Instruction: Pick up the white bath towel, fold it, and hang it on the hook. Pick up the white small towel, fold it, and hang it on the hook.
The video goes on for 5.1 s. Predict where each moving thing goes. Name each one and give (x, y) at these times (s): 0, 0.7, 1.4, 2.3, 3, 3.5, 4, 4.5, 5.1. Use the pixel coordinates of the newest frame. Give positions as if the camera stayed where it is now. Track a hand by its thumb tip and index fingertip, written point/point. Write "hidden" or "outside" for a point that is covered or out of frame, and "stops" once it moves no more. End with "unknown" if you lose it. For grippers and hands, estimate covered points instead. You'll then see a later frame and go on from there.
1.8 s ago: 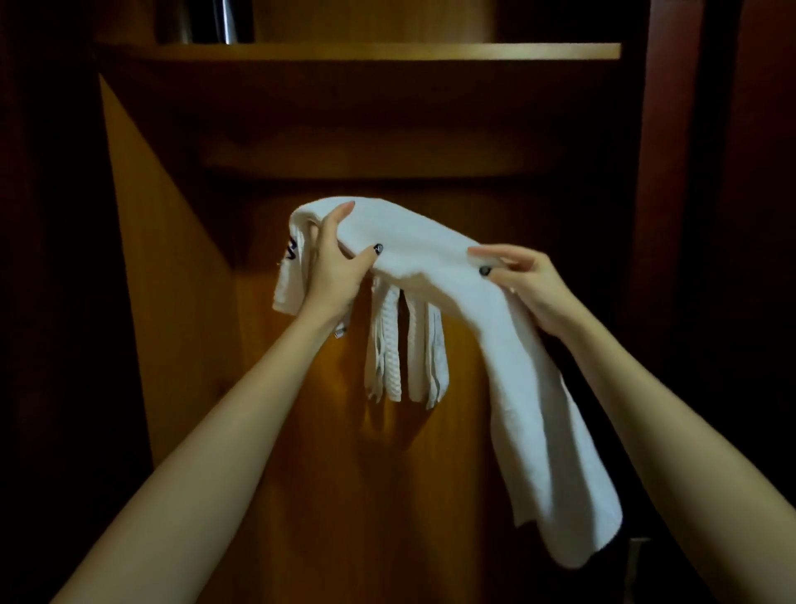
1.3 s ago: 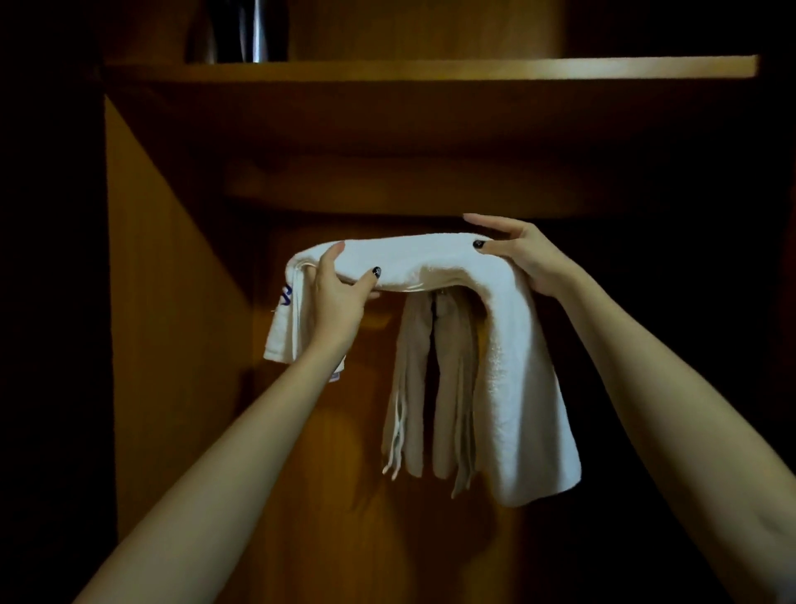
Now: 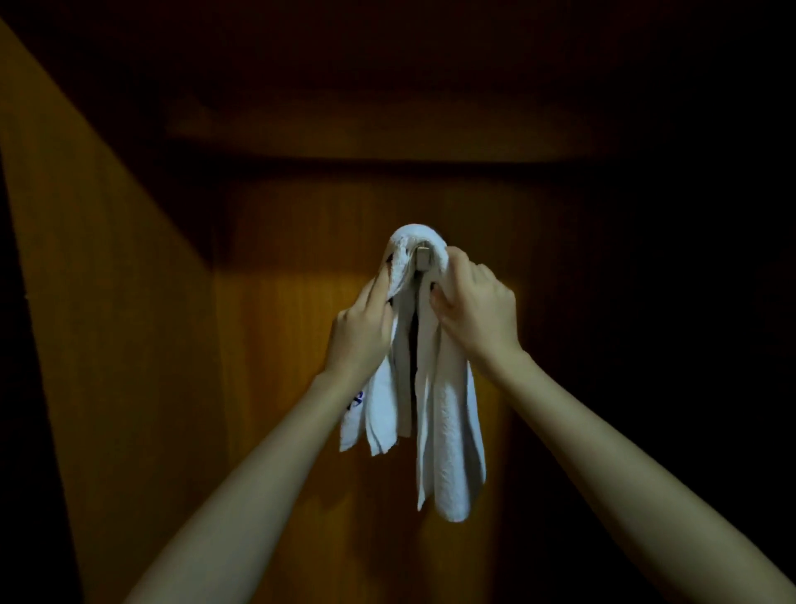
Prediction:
white bath towel with blue flower: (429, 367) (427, 369) (432, 375) (424, 403) stops
left hand: (386, 301)/(383, 262) (393, 304)/(390, 253) (404, 302)/(407, 246) outside outside outside outside outside (226, 541)/(247, 532)
right hand: (438, 287)/(447, 258) (460, 269)/(446, 235) (448, 300)/(440, 264) outside outside outside outside outside outside

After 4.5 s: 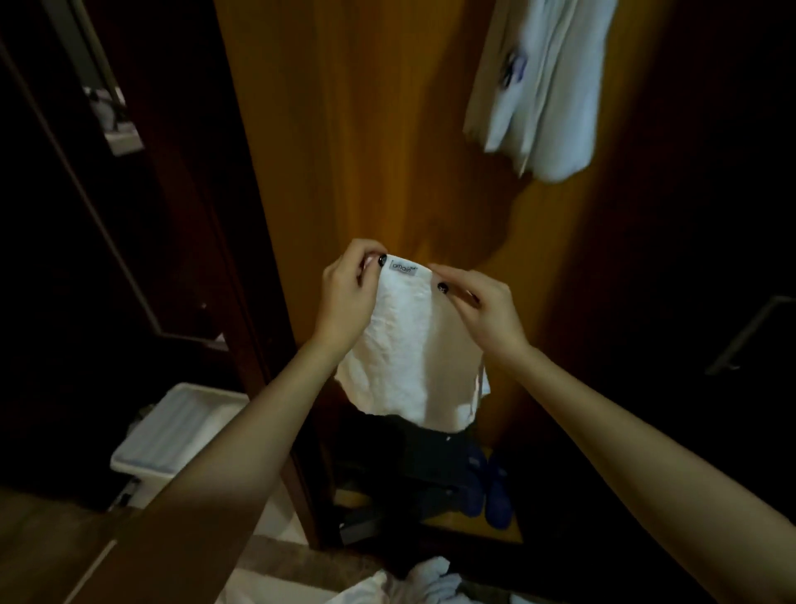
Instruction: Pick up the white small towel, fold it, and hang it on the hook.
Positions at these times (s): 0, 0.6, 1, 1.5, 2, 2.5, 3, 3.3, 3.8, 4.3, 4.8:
small white towel with red flower: (410, 349) (563, 251) (631, 230) (671, 186) (646, 184) (654, 163) (625, 154) (600, 158) (631, 150) (634, 173) (634, 170)
left hand: (373, 260)/(384, 253) (445, 18)/outside (459, 83)/(472, 67) (597, 65)/(616, 40) (609, 40)/(630, 17) (619, 54)/outside (599, 38)/outside (547, 40)/(548, 26) (551, 36)/(553, 17) (553, 40)/outside (569, 97)/(589, 52)
right hand: (446, 292)/(434, 265) (688, 199)/(672, 122) (749, 119)/(725, 112) (663, 43)/(668, 57) (633, 46)/(643, 62) (635, 30)/(643, 43) (643, 50)/(658, 72) (672, 68)/(697, 99) (705, 22)/(713, 22) (744, 25)/outside (704, 88)/(702, 68)

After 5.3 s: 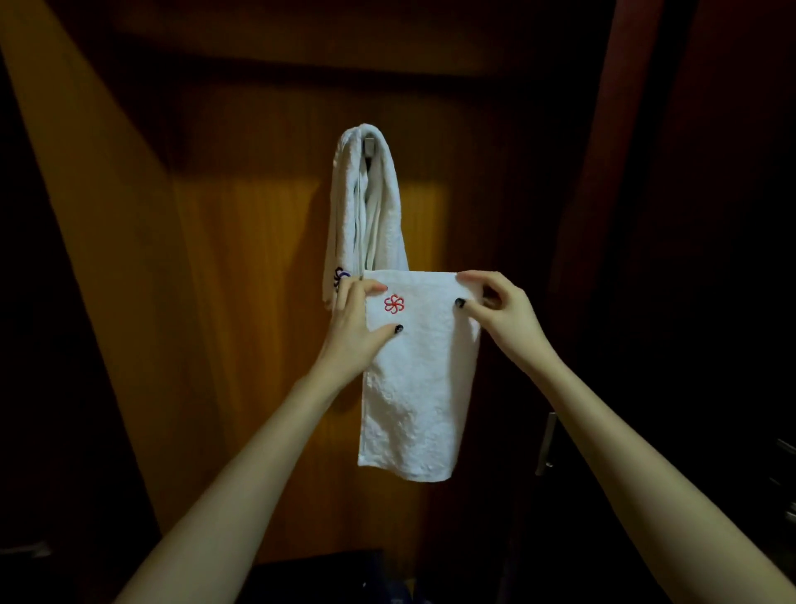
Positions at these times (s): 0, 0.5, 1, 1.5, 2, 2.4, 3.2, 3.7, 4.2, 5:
small white towel with red flower: (418, 374) (428, 360) (438, 365) (435, 394) (411, 378) (406, 390) (420, 373) (416, 332) (406, 330) (402, 309)
left hand: (400, 327)/(384, 290) (423, 329)/(398, 256) (415, 331)/(408, 271) (411, 316)/(418, 297) (413, 304)/(409, 286) (408, 306)/(416, 296) (432, 340)/(437, 296) (406, 290)/(401, 252) (390, 301)/(375, 269) (372, 291)/(347, 268)
right hand: (462, 299)/(457, 277) (453, 327)/(463, 269) (476, 316)/(482, 273) (465, 325)/(461, 293) (449, 317)/(436, 285) (433, 297)/(441, 298) (444, 265)/(449, 258) (428, 324)/(430, 281) (448, 323)/(431, 310) (473, 320)/(461, 298)

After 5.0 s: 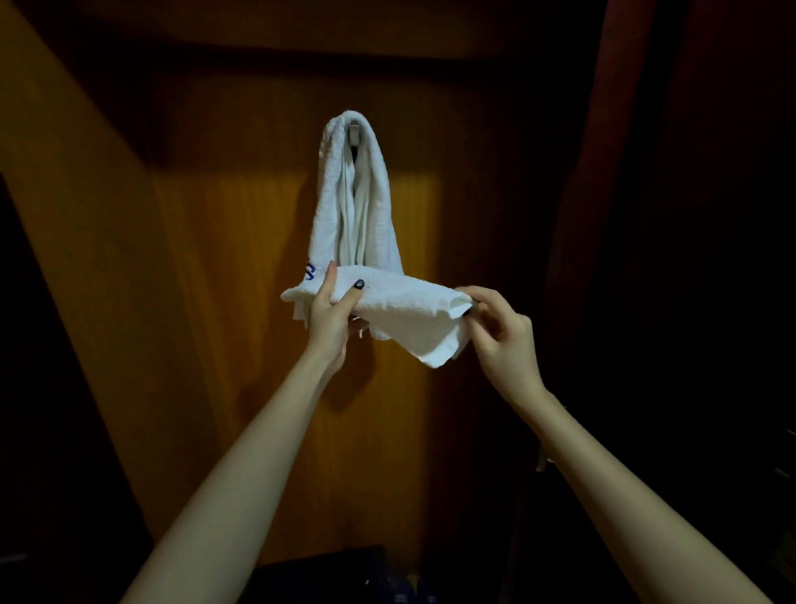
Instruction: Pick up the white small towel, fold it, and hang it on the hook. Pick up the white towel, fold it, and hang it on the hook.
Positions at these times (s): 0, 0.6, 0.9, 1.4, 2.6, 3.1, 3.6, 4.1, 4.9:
small white towel with red flower: (392, 305) (380, 313) (357, 315) (276, 205) (341, 55) (344, 71) (374, 131) stops
left hand: (362, 287)/(335, 264) (368, 313)/(332, 269) (323, 306)/(309, 280) (281, 233)/(277, 205) (275, 129)/(266, 120) (313, 172)/(311, 166) (283, 185)/(281, 174) (327, 378)/(330, 345) outside
right hand: (467, 315)/(453, 292) (453, 323)/(458, 316) (488, 309)/(463, 276) (494, 226)/(466, 203) (402, 125)/(402, 112) (389, 172)/(390, 168) (405, 181)/(410, 166) (422, 407)/(436, 377) outside

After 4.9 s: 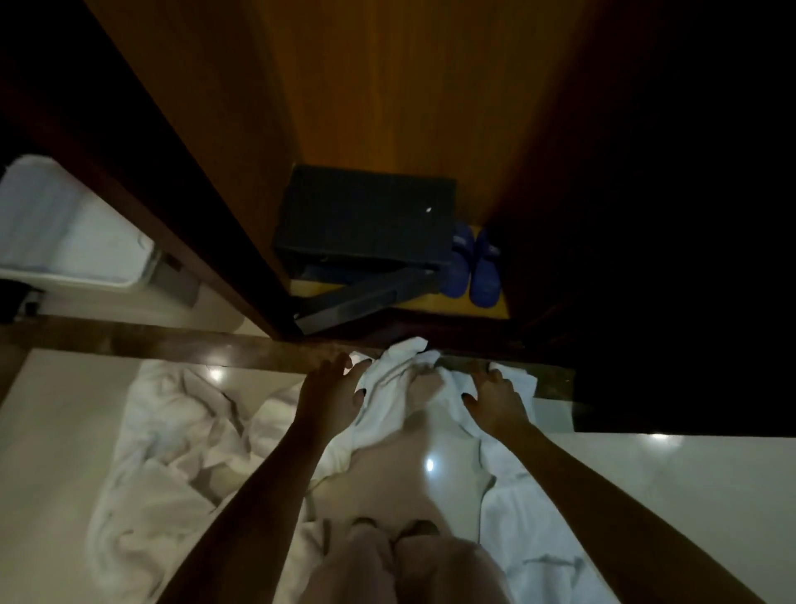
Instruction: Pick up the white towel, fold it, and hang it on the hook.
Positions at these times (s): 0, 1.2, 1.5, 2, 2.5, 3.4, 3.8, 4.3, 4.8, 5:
white waffle-textured towel: (410, 392) (448, 344) (644, 217) hidden hidden hidden hidden hidden hidden hidden
left hand: (362, 390)/(367, 359) (453, 316)/(451, 302) (581, 127)/(583, 96) unknown
right hand: (462, 393)/(474, 367) (490, 307)/(490, 310) (735, 56)/(725, 57) unknown

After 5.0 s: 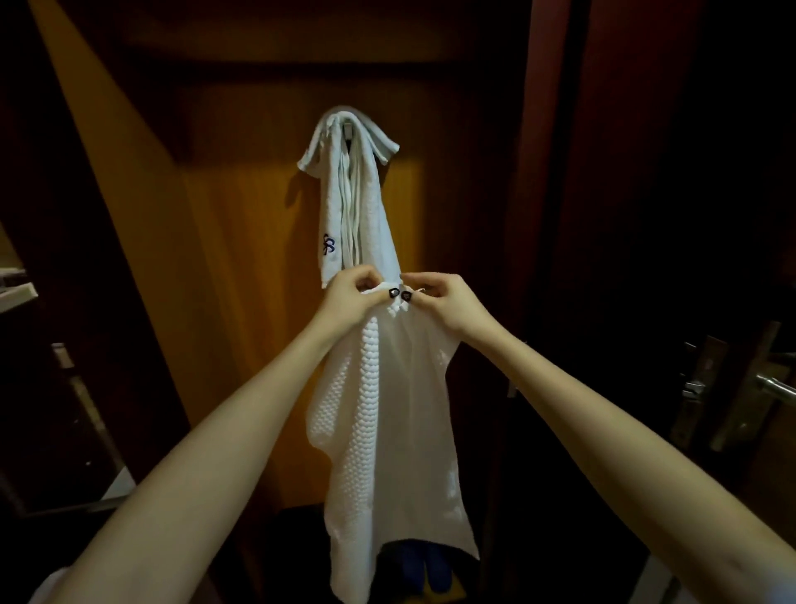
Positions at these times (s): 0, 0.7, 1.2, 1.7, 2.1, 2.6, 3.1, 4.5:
white waffle-textured towel: (389, 436) (418, 439) (428, 408) (430, 429) (416, 448) (399, 449) (369, 443) (364, 439)
left hand: (395, 293)/(384, 293) (397, 337)/(397, 318) (372, 351)/(379, 332) (394, 328)/(407, 303) (393, 320)/(402, 308) (380, 319)/(382, 306) (348, 316)/(353, 304) (337, 307)/(329, 306)
right hand: (402, 293)/(400, 273) (432, 294)/(431, 298) (475, 287)/(472, 288) (442, 313)/(439, 319) (414, 325)/(418, 320) (389, 323)/(399, 328) (369, 333)/(380, 333) (381, 354)/(394, 350)

